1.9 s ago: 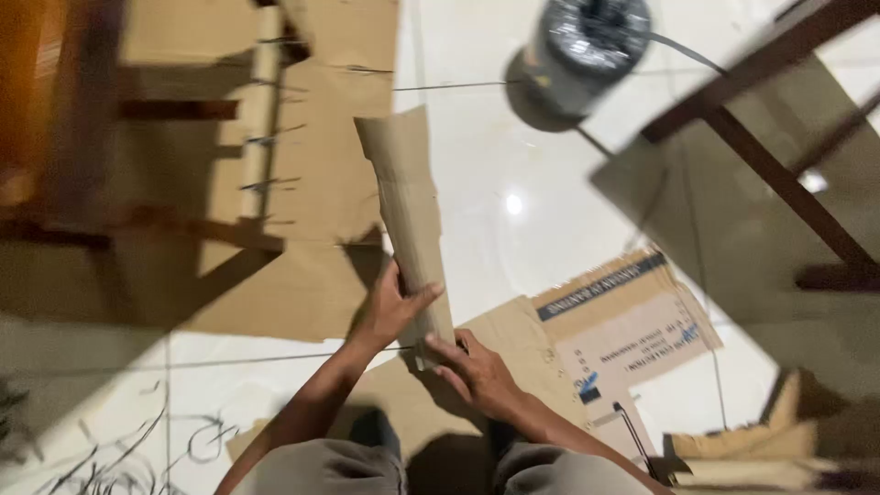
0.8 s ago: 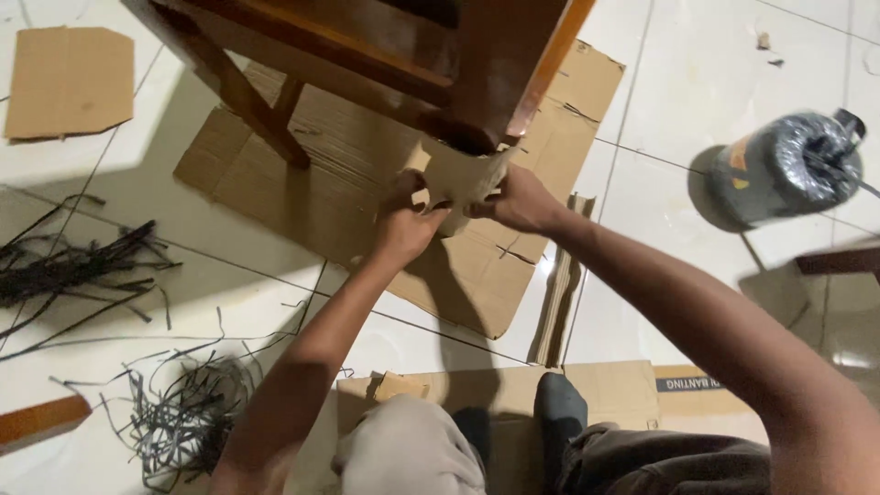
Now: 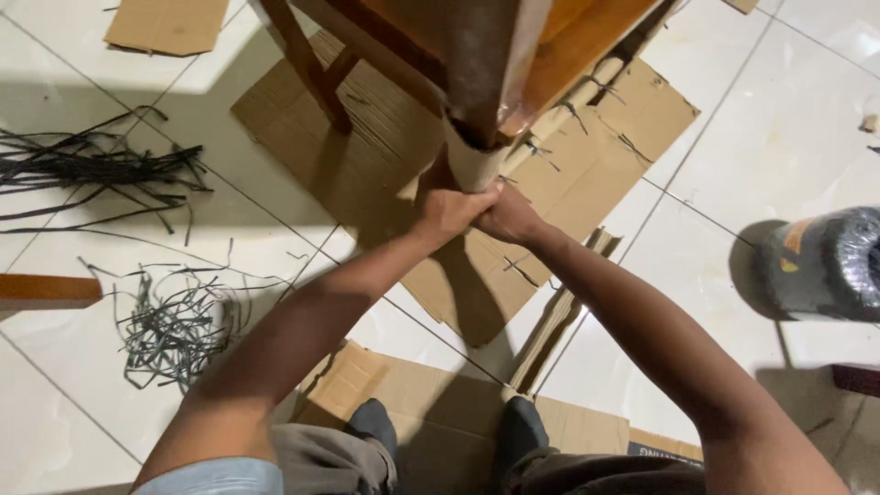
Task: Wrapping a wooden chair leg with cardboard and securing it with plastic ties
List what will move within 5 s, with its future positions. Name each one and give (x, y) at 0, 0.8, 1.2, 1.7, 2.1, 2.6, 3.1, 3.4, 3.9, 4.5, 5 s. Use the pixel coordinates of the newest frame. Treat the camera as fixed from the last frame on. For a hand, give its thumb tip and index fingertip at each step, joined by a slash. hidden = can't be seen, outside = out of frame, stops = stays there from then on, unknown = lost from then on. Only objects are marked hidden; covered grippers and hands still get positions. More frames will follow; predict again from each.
curled cardboard sleeve: (473, 168) (472, 191) (472, 191) (472, 191) (472, 191) (472, 191) (472, 191) (472, 191) (472, 191) (472, 191) (493, 166)
black plastic tie: hidden hidden hidden hidden hidden hidden (296, 290) (300, 259) (429, 217) (462, 219) (574, 186)
small folded cardboard piece: (342, 384) (342, 384) (342, 384) (335, 406) (314, 437) (258, 463) (258, 463) (258, 463) (258, 463) hidden hidden
left hand: (516, 186)/(465, 149) (506, 215)/(466, 143) (428, 249)/(413, 210) (379, 263)/(378, 236) (358, 260)/(351, 246) (293, 270)/(292, 270) (278, 299)/(284, 305) (311, 252)/(312, 236) (435, 242)/(431, 225) (467, 228)/(465, 217) (536, 180)/(484, 147)
right hand: (476, 224)/(473, 210) (493, 282)/(513, 271) (438, 317)/(447, 308) (391, 369)/(383, 353) (359, 424)/(353, 411) (358, 420)/(367, 413) (430, 347)/(425, 338) (438, 297)/(436, 291) (410, 225)/(416, 225) (471, 236)/(475, 247) (578, 190)/(576, 208)

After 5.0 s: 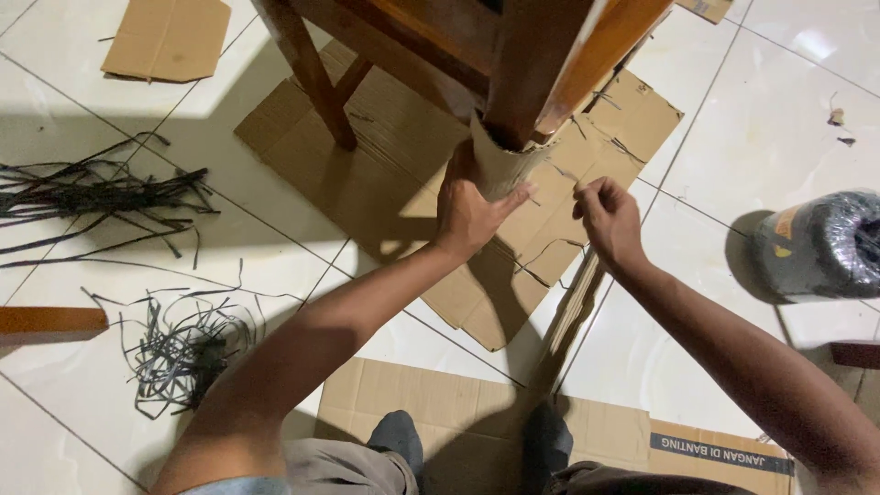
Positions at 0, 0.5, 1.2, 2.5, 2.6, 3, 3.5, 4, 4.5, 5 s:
curled cardboard sleeve: (500, 165) (496, 155) (493, 152) (509, 177) (507, 182) (507, 183) (521, 171) stops
black plastic tie: (573, 183) (538, 150) (519, 162) (522, 170) (519, 173) (492, 173) (507, 175) (510, 179) (499, 192) (498, 192)
left hand: (541, 177)/(486, 150) (528, 167)/(496, 141) (522, 183)/(502, 144) (476, 132)/(484, 118) (473, 139)/(476, 140) (468, 176)/(469, 175) (505, 181)/(501, 183) (509, 181)/(500, 182) (507, 192)/(505, 188) (505, 207)/(505, 203)
right hand: (578, 186)/(577, 203) (540, 154)/(543, 164) (489, 177)/(508, 158) (505, 180)/(518, 166) (506, 183)/(517, 167) (508, 179)/(522, 168) (512, 177)/(536, 165) (523, 185)/(521, 196) (506, 215)/(505, 224) (511, 185)/(508, 196)

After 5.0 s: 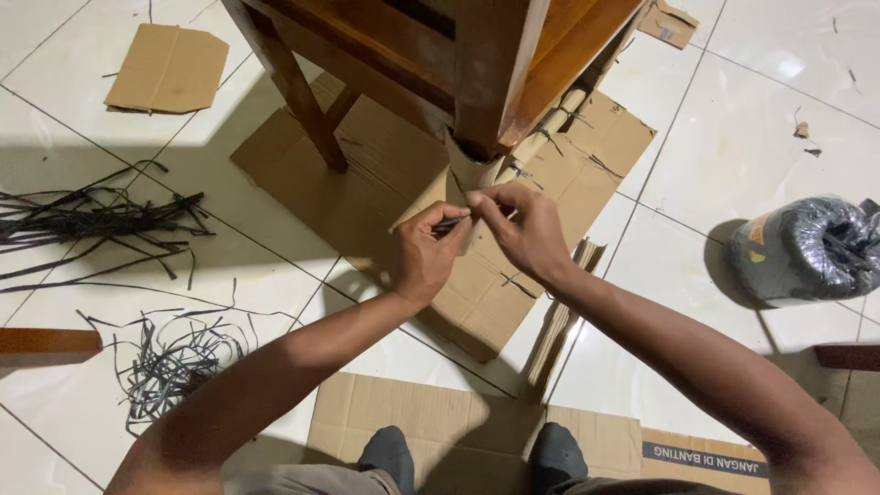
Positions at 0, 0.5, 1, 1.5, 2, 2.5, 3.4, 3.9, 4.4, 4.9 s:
black plastic tie: (462, 206) (463, 204) (464, 201) (465, 200) (472, 195) (468, 196) (473, 205) (470, 192) (469, 186) (483, 186)
left hand: (470, 221)/(470, 217) (458, 226)/(455, 203) (460, 212)/(460, 210) (462, 201)/(457, 200) (456, 206)/(461, 198) (454, 199)/(455, 196) (462, 211)/(463, 205) (450, 198)/(447, 197) (441, 189)/(439, 187) (469, 203)/(475, 203)
right hand: (472, 199)/(472, 210) (472, 202)/(472, 209) (473, 212)/(467, 201) (472, 209)/(473, 207) (480, 198)/(479, 199) (473, 207)/(474, 204) (480, 202)/(479, 213) (497, 197)/(500, 194) (505, 184)/(509, 180) (505, 192)/(497, 173)

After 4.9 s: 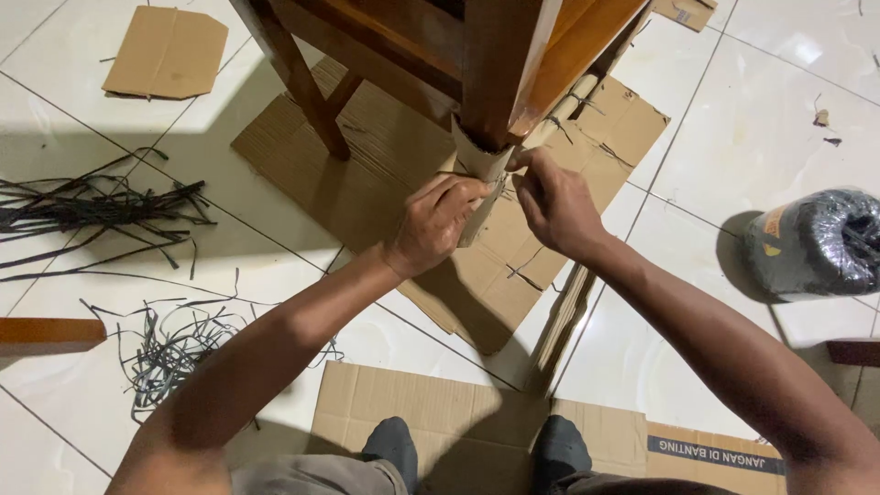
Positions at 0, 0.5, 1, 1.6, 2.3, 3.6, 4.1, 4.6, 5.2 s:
black plastic tie: (495, 180) (488, 188) (476, 188) (486, 192) (482, 191) (476, 193) (476, 194) (481, 192) (484, 189)
left hand: (481, 198)/(487, 198) (477, 203)/(480, 203) (475, 187)/(473, 184) (472, 194)/(483, 187) (470, 194)/(472, 191) (466, 197)/(468, 192) (462, 199)/(468, 196) (454, 190)/(448, 184) (450, 186)/(442, 188)
right hand: (518, 186)/(510, 166) (503, 199)/(495, 187) (479, 203)/(479, 188) (488, 196)/(487, 193) (488, 194)/(494, 198) (479, 207)/(475, 199) (483, 204)/(482, 195) (502, 213)/(503, 214) (511, 232)/(514, 231)

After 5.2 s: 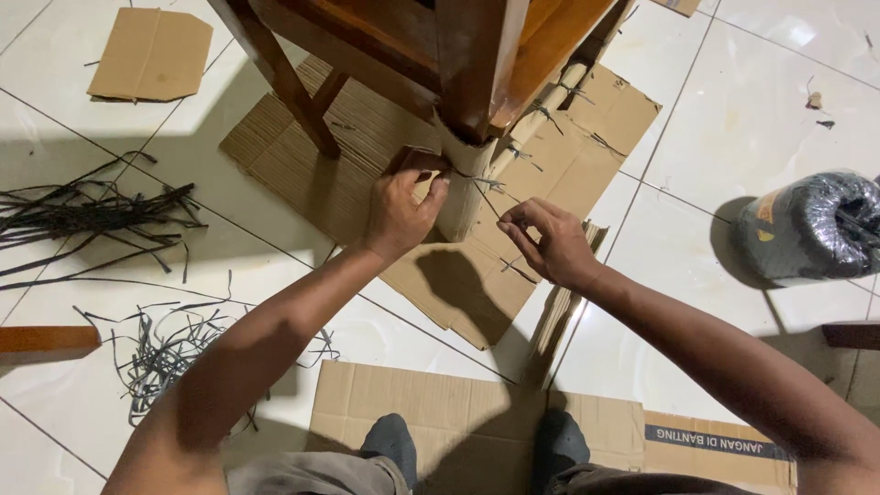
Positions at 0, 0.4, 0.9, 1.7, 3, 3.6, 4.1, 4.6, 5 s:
black plastic tie: (517, 258) (517, 258) (547, 226) (469, 230) (491, 163) (456, 165) (461, 213) (455, 223) (447, 230)
left hand: (441, 180)/(433, 182) (435, 251)/(433, 247) (444, 296)/(445, 285) (465, 244)/(464, 244) (443, 173)/(446, 156) (423, 183)/(425, 175) (442, 224)/(441, 219) (460, 229)/(460, 220) (458, 239)/(456, 232)
right hand: (504, 224)/(507, 223) (546, 273)/(529, 260) (529, 265)/(526, 259) (479, 249)/(481, 254) (482, 167)/(485, 176) (491, 184)/(497, 190) (484, 231)/(486, 237) (460, 249)/(457, 248) (468, 224)/(472, 226)

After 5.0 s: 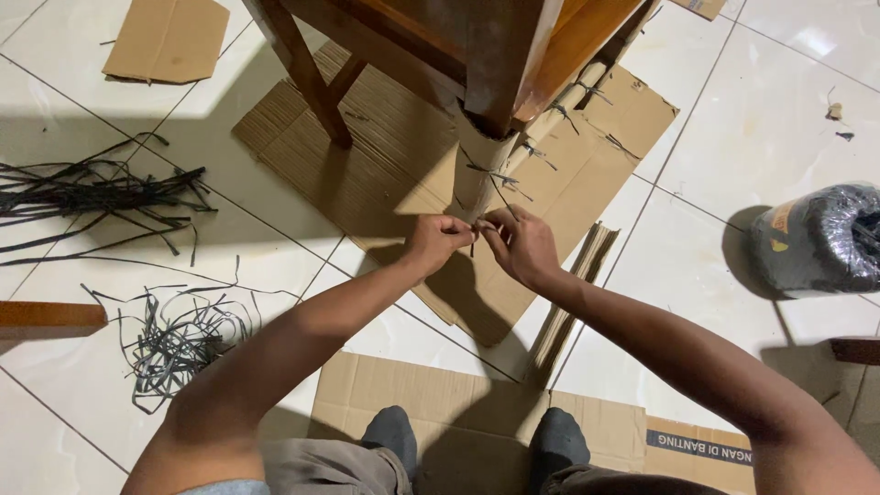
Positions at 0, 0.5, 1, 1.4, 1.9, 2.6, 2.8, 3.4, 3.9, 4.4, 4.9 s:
black plastic tie: (473, 234) (469, 231) (471, 221) (475, 218) (479, 217) (481, 224) (479, 226) (483, 218) stops
left hand: (471, 240)/(470, 233) (462, 242)/(469, 235) (468, 222)/(468, 218) (460, 222)/(462, 204) (468, 223)/(464, 212) (477, 236)/(473, 221) (474, 236)/(474, 225) (467, 221)/(468, 218) (462, 222)/(467, 214) (468, 229)/(477, 232) (451, 214)/(453, 219)
right hand: (484, 226)/(487, 228) (478, 223)/(482, 227) (482, 232)/(482, 228) (482, 225)/(486, 226) (486, 225)/(487, 218) (485, 231)/(487, 226) (486, 232)/(487, 226) (497, 229)/(496, 219) (511, 208)/(513, 205) (500, 204)/(504, 201) (508, 225)/(509, 221)

